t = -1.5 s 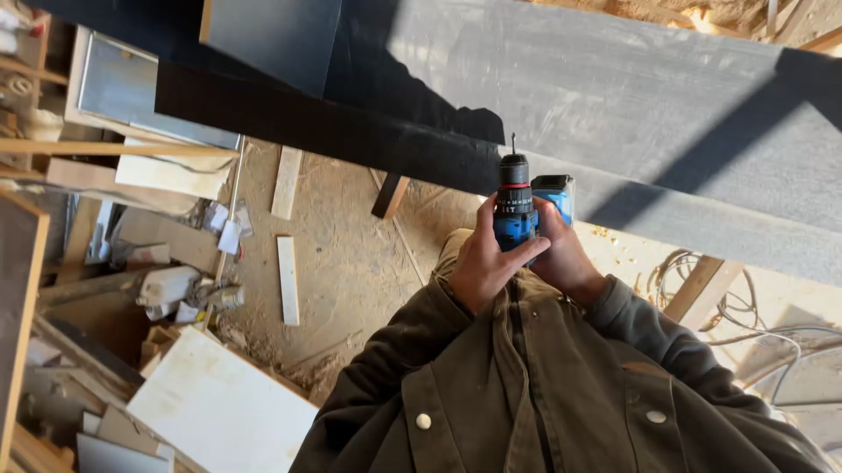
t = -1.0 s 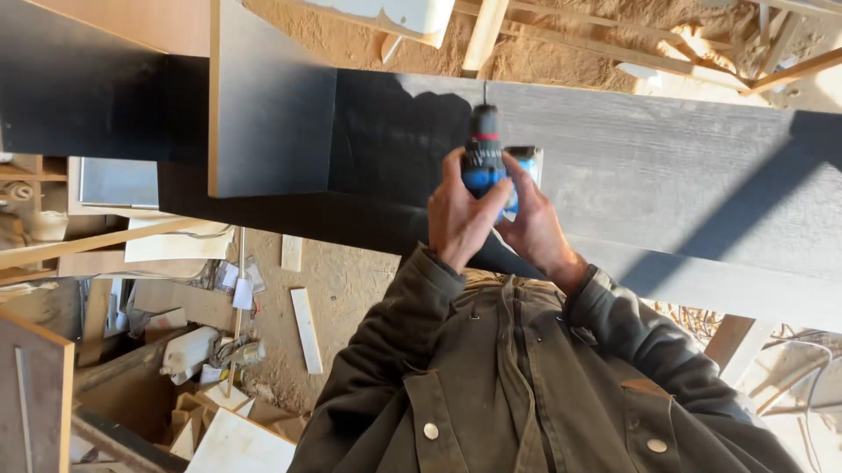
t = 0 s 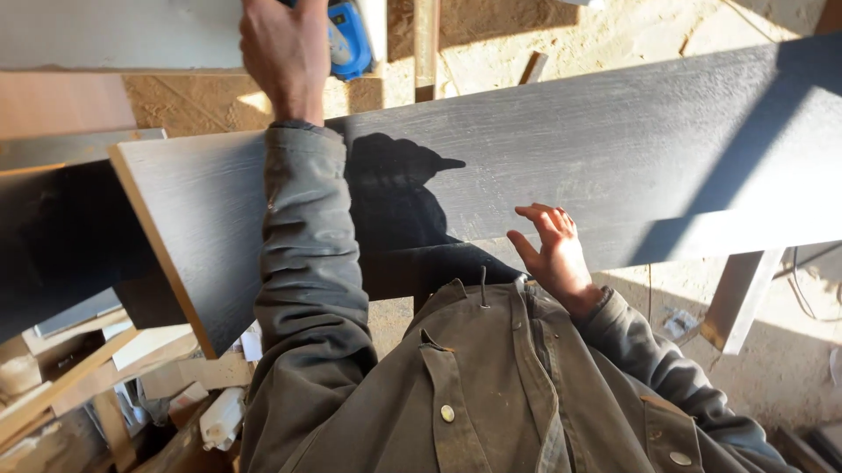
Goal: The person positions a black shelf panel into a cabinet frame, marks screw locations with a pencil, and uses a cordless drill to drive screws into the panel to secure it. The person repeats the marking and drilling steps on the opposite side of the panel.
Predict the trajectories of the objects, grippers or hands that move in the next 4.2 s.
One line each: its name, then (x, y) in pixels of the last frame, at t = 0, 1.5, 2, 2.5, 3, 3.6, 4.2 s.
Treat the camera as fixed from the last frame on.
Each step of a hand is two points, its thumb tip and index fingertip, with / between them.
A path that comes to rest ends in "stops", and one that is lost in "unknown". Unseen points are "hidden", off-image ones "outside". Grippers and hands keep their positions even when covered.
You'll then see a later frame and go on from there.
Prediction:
blue cordless drill: (339, 33) (505, 34) stops
long black panel with shelf dividers: (513, 164) (513, 164) (583, 149) (581, 153) (571, 161) (580, 187) (578, 202)
left hand: outside (525, 134)/(515, 106) (514, 133)/(474, 87) (513, 130)/(472, 87) (511, 140)/(473, 98) (518, 170)/(474, 129) (518, 190)/(480, 150)
right hand: (511, 236)/(520, 211) (699, 184)/(713, 172) (670, 109)/(703, 56) (666, 111)/(692, 64) (659, 119)/(685, 67) (661, 150)/(685, 101) (656, 176)/(679, 127)

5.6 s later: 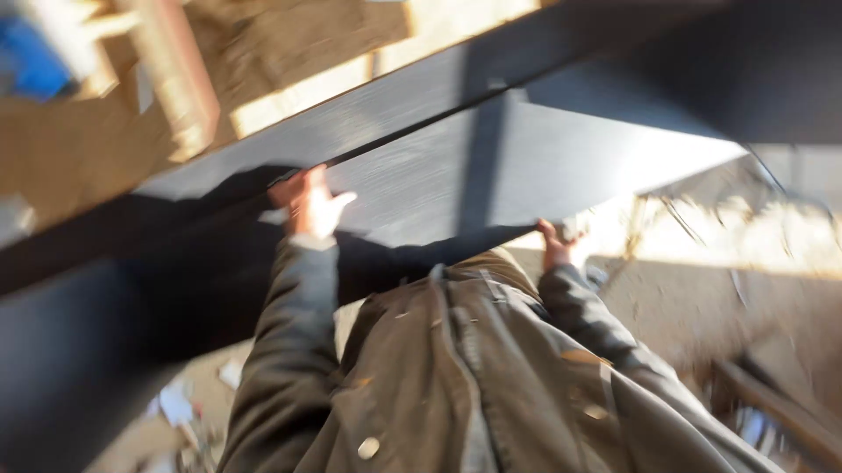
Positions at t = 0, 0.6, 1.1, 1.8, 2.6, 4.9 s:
long black panel with shelf dividers: (428, 191) (403, 213) (418, 202) (433, 217) (463, 215) (293, 285)
left hand: (352, 199)/(318, 171) (362, 195)/(339, 165) (369, 190)/(348, 164) (381, 212)/(358, 182) (393, 236)/(367, 197) (393, 259)/(387, 253)
right hand: (542, 224)/(546, 220) (512, 214)/(498, 218) (514, 211)/(498, 217) (516, 245)/(500, 247) (520, 259)/(499, 264) unknown

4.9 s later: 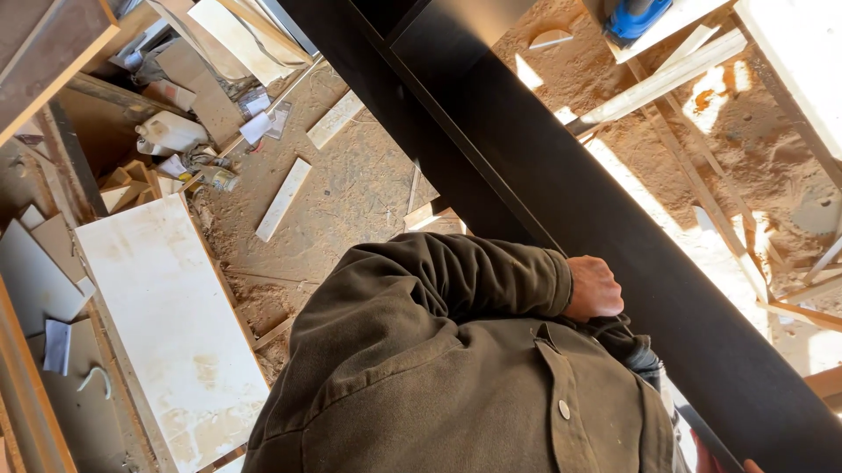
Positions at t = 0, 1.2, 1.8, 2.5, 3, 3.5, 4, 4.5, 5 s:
long black panel with shelf dividers: (526, 230) (494, 234) (476, 229) (601, 383) (617, 393) (605, 385) (607, 391) (491, 266) (483, 232)
left hand: (588, 313)/(592, 307) (557, 316)/(555, 313) (535, 313)/(537, 311) (526, 292)/(552, 293) (530, 313)/(563, 301) (517, 306)/(547, 293) (519, 300)/(548, 294) (556, 345)/(567, 337) (559, 328)/(559, 323)

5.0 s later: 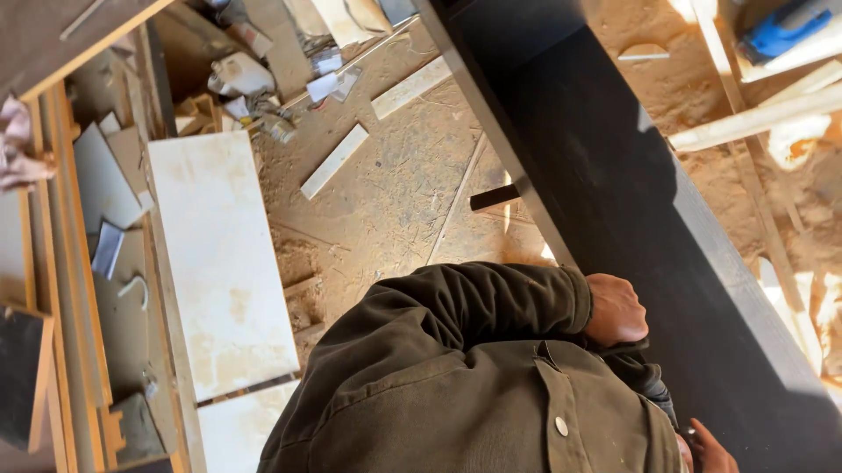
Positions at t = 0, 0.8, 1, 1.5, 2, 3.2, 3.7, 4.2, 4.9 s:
blue cordless drill: (796, 26) (796, 26) (796, 26) (796, 26) outside (675, 267) (700, 257) (713, 318) (713, 318)
long black panel with shelf dividers: (542, 226) (615, 337) (620, 350) outside stops
left hand: (611, 334)/(611, 329) (607, 341)/(605, 321) (598, 349)/(614, 318) (736, 120)/(735, 105) (800, 7)/outside (687, 303)/(707, 295) (706, 254)/(747, 255) outside outside
right hand: (664, 438)/(684, 423) (668, 432)/(696, 448) (664, 434)/(704, 436) (700, 452)/(729, 470) (622, 445)/(627, 459) (568, 445)/(580, 460) outside outside outside

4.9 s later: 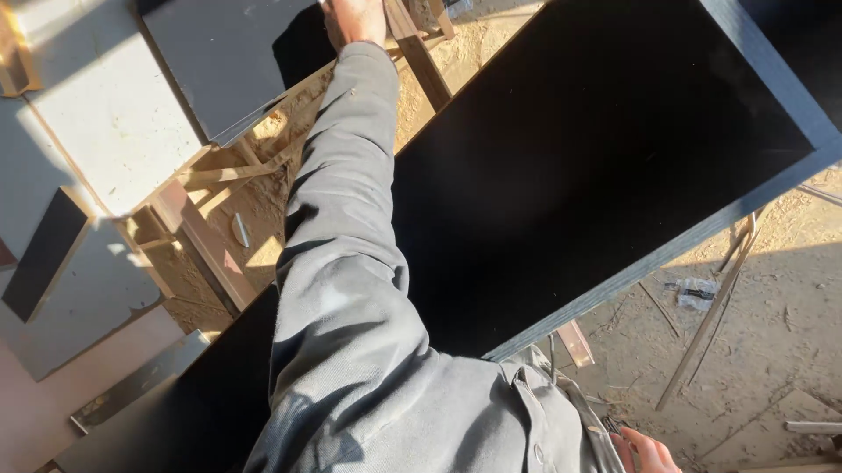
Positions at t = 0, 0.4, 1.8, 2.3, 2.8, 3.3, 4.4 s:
left hand: outside outside outside outside (831, 165)/(824, 150) outside (791, 130)/(789, 117)
right hand: (618, 436)/(630, 430) (648, 415)/(658, 405) outside outside outside outside outside/(834, 22)

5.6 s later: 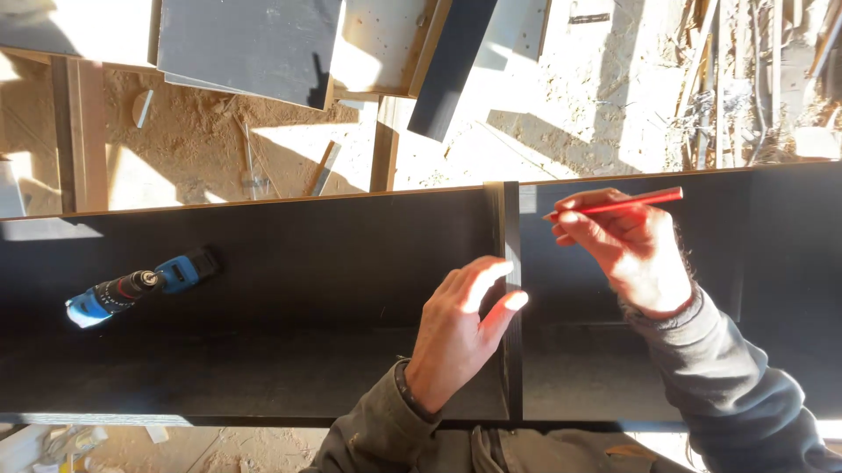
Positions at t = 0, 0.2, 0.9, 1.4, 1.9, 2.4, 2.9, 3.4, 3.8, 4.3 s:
red pencil: (616, 205) (594, 147) (561, 130) (557, 134) (540, 138) (524, 140) stops
left hand: (521, 303)/(506, 271) (531, 254)/(502, 209) (536, 237)/(506, 192) (540, 242)/(506, 198) (538, 243)/(503, 202) stops
right hand: (570, 224)/(561, 211) (558, 174)/(549, 169) (539, 154)/(538, 152) (533, 163)/(530, 162) (515, 162)/(518, 162) (503, 157)/(507, 163) stops

